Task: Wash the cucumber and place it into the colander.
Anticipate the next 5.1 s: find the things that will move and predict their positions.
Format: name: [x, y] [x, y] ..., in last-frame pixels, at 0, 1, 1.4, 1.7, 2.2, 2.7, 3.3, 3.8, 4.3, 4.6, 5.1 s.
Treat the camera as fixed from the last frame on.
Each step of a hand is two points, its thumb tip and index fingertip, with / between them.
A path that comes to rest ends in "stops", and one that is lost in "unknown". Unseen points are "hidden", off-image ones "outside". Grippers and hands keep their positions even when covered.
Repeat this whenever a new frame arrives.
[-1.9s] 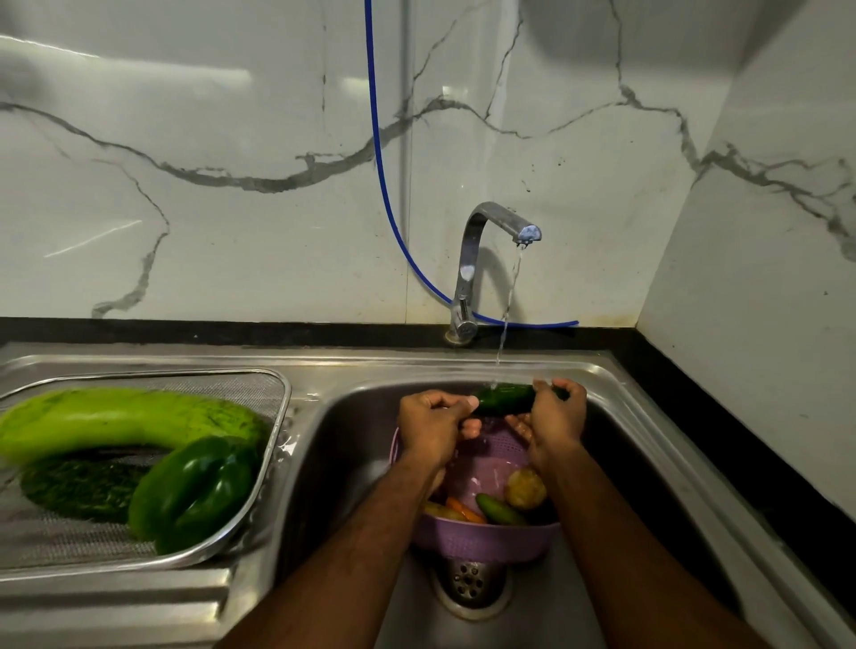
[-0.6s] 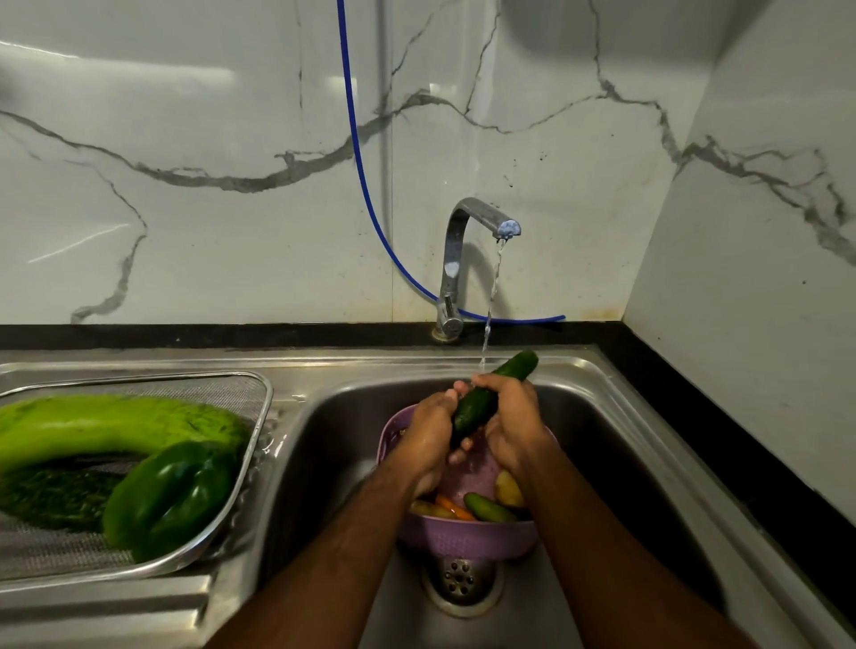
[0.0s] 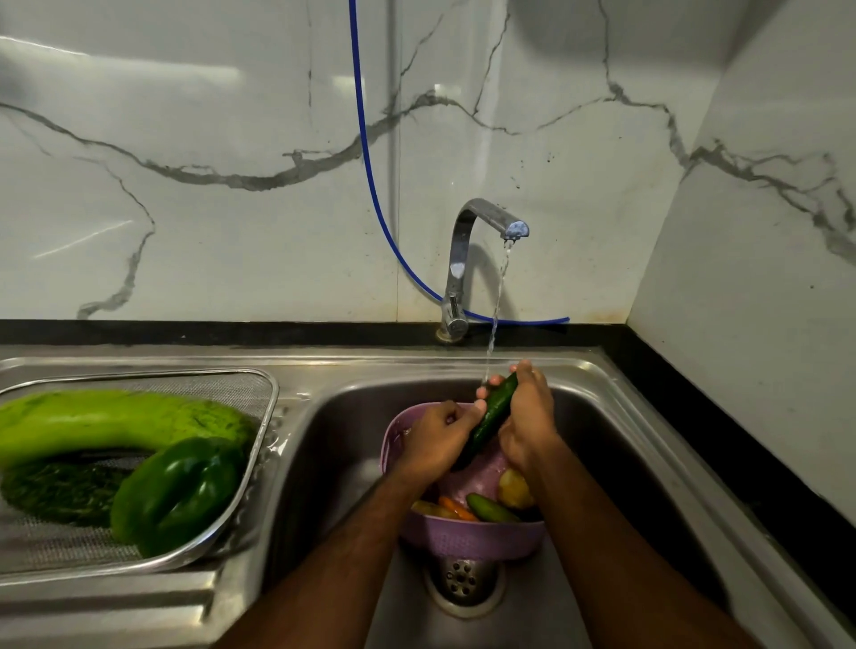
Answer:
long dark green cucumber: [487, 419] [468, 427] [469, 418] [499, 386] [510, 379] [495, 362] [486, 392] [473, 416] [483, 400] [489, 393] [503, 379]
left hand: [486, 396]/[477, 424] [458, 392]/[480, 418] [455, 386]/[486, 418] [451, 395]/[471, 423] [471, 406]/[470, 385] [458, 382]/[489, 426] [482, 427]/[484, 419] [477, 454]/[478, 424] [466, 430]/[491, 428] [462, 397]/[488, 421] [462, 401]/[481, 407]
right hand: [518, 362]/[504, 366] [482, 371]/[477, 355] [484, 359]/[470, 373] [533, 351]/[534, 355] [549, 360]/[554, 361] [457, 377]/[463, 375] [500, 362]/[477, 375] [484, 351]/[469, 357] [489, 352]/[486, 322] [482, 371]/[486, 363] [496, 383]/[514, 366]

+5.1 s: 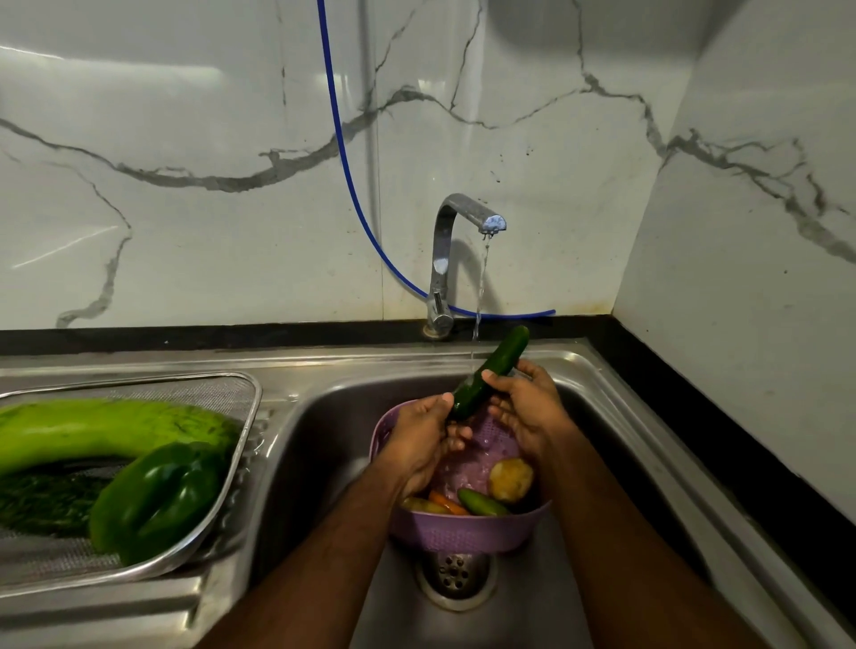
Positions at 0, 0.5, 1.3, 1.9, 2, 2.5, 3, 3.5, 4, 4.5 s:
long dark green cucumber: [490, 373] [503, 374] [496, 378] [465, 408] [463, 419] [463, 418] [468, 390] [485, 369] [313, 372] [59, 447]
left hand: [449, 397]/[468, 402] [462, 405]/[459, 398] [444, 407]/[449, 409] [462, 448]/[453, 433] [460, 446]/[466, 440] [449, 429]/[475, 441] [443, 397]/[436, 379] [453, 410]/[459, 389] [191, 368]/[190, 373] outside
right hand: [482, 377]/[500, 360] [501, 363]/[511, 355] [494, 367]/[514, 357] [476, 356]/[477, 352] [483, 346]/[464, 355] [482, 349]/[456, 353] [490, 370]/[497, 368] [468, 374]/[480, 362] [318, 411]/[322, 363] [92, 472]/[87, 418]

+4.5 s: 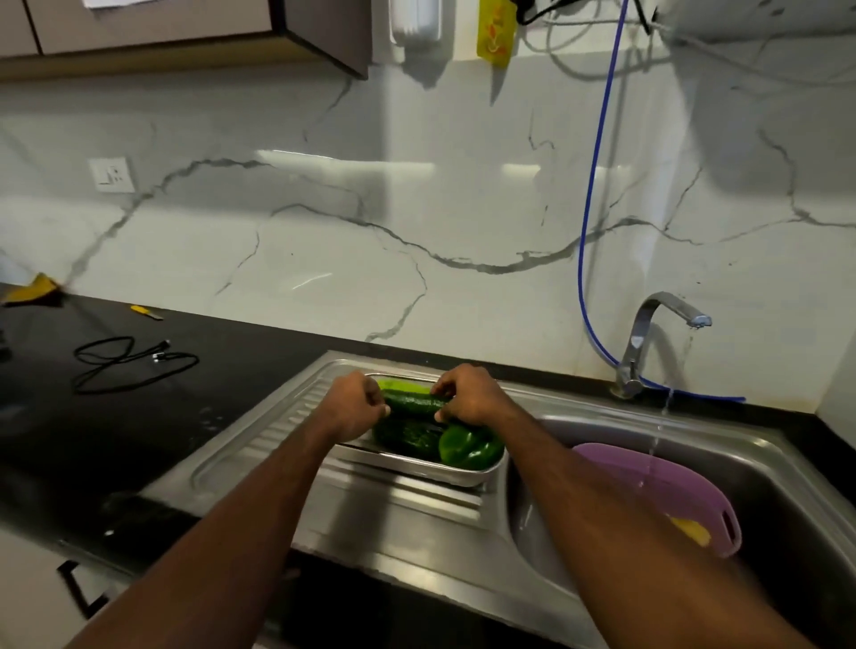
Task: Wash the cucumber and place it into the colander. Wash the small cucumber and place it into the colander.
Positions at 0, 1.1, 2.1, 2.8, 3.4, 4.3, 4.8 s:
small light green cucumber: [657, 540] [657, 540] [639, 502] [656, 444] [657, 436] [652, 445] [648, 441]
left hand: [385, 411]/[378, 414] [628, 467]/[624, 473] [618, 475]/[620, 477] [643, 454]/[644, 482] [634, 437]/[640, 463] [646, 433]/[651, 469] [640, 428]/[650, 461]
right hand: [437, 422]/[432, 394] [667, 503]/[657, 505] [628, 484]/[641, 473] [646, 440]/[639, 434] [645, 419]/[643, 419] [664, 419]/[640, 428] [655, 416]/[640, 418]

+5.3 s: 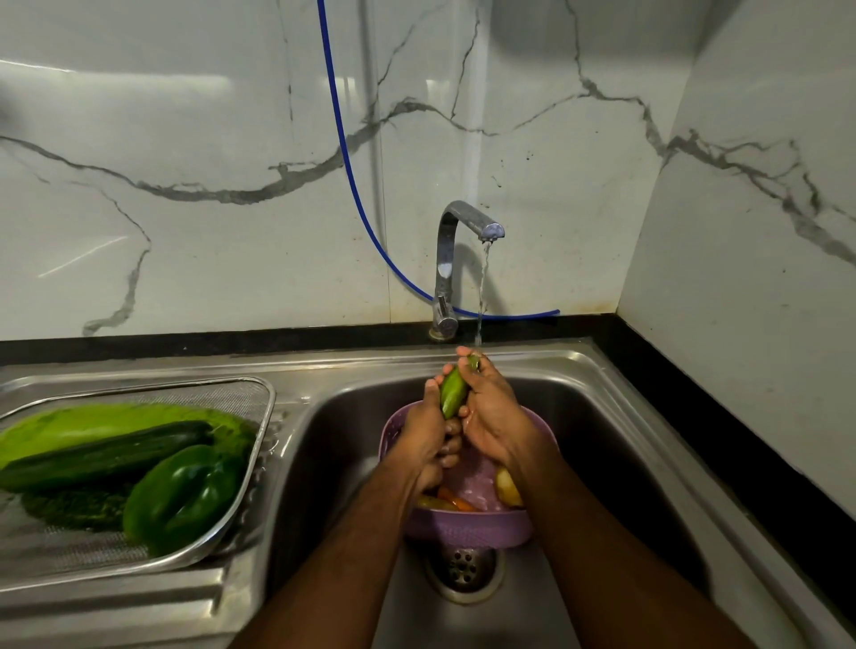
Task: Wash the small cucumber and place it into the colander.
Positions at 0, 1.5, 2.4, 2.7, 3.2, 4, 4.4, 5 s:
small light green cucumber: [457, 385] [462, 380] [481, 384] [471, 384] [483, 381] [468, 395] [467, 387] [480, 380]
left hand: [434, 378]/[461, 415] [441, 391]/[465, 404] [463, 397]/[477, 405] [454, 396]/[466, 404] [477, 407]/[485, 411] [471, 425]/[474, 421] [470, 425]/[474, 417] [448, 405]/[458, 397]
right hand: [462, 361]/[453, 352] [461, 357]/[463, 347] [501, 362]/[488, 349] [460, 374]/[472, 346] [489, 346]/[481, 350] [474, 357]/[453, 363] [473, 345]/[449, 359] [482, 351]/[499, 356]

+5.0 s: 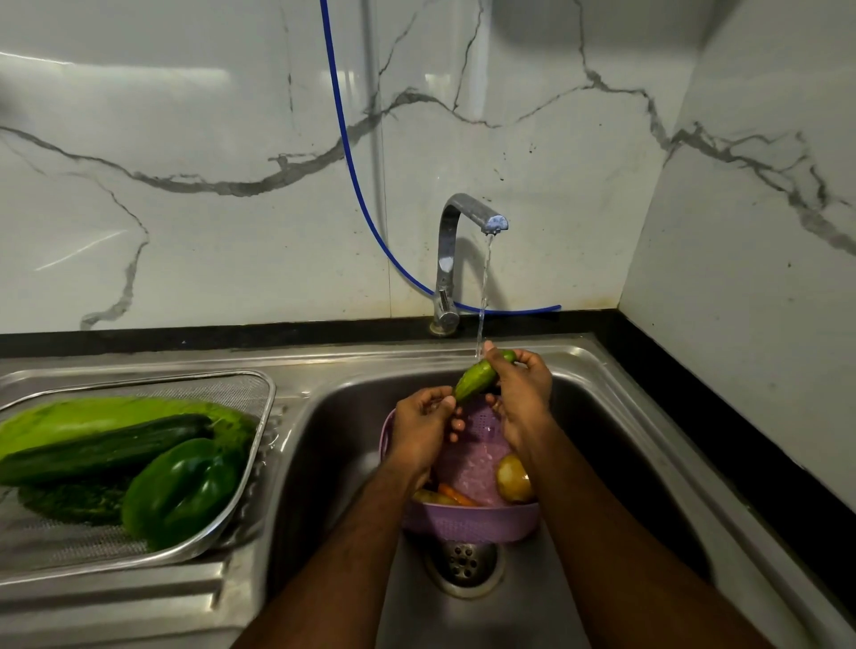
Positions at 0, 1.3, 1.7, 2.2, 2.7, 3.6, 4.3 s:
small light green cucumber: [481, 375] [482, 368] [473, 381] [474, 390] [478, 398] [470, 396] [462, 379]
left hand: [449, 400]/[459, 392] [465, 394]/[474, 391] [460, 388]/[463, 367] [472, 411]/[468, 390] [478, 411]/[468, 376] [465, 394]/[479, 378] [451, 377]/[472, 383]
right hand: [483, 346]/[501, 351] [477, 344]/[482, 337] [479, 381]/[475, 376] [469, 371]/[459, 363] [485, 345]/[465, 371] [477, 354]/[455, 354] [449, 373]/[462, 334]

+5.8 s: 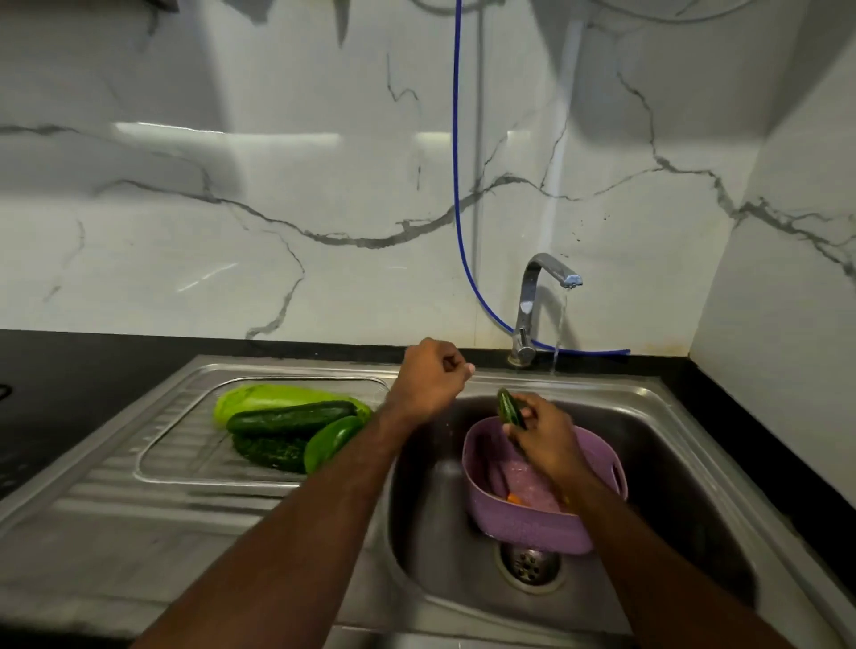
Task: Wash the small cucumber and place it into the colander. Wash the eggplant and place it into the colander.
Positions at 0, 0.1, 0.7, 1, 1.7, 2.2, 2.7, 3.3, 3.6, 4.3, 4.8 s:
small light green cucumber: [512, 413] [482, 405] [252, 430] [256, 468] [270, 479] stops
slender purple eggplant: [496, 475] [496, 475] [496, 475] [496, 475] [496, 475] [497, 456] [512, 441] [554, 407] [554, 405] [560, 399] [553, 393]
left hand: [472, 366]/[464, 377] [441, 366]/[433, 375] [223, 423]/[213, 432] [213, 437]/[200, 446] [470, 380]/[464, 386] [486, 433]/[484, 437] [491, 428]/[489, 431] [538, 419]/[541, 422] [538, 419]/[540, 416] [532, 424]/[539, 422] [549, 424]/[540, 408]
right hand: [504, 434]/[510, 399] [479, 416]/[486, 385] [251, 443]/[252, 415] [250, 470]/[262, 452] [492, 407]/[492, 420] [491, 479]/[491, 472] [499, 459]/[501, 450] [548, 405]/[541, 407] [550, 399]/[543, 404] [531, 411]/[534, 407] [546, 382]/[533, 398]

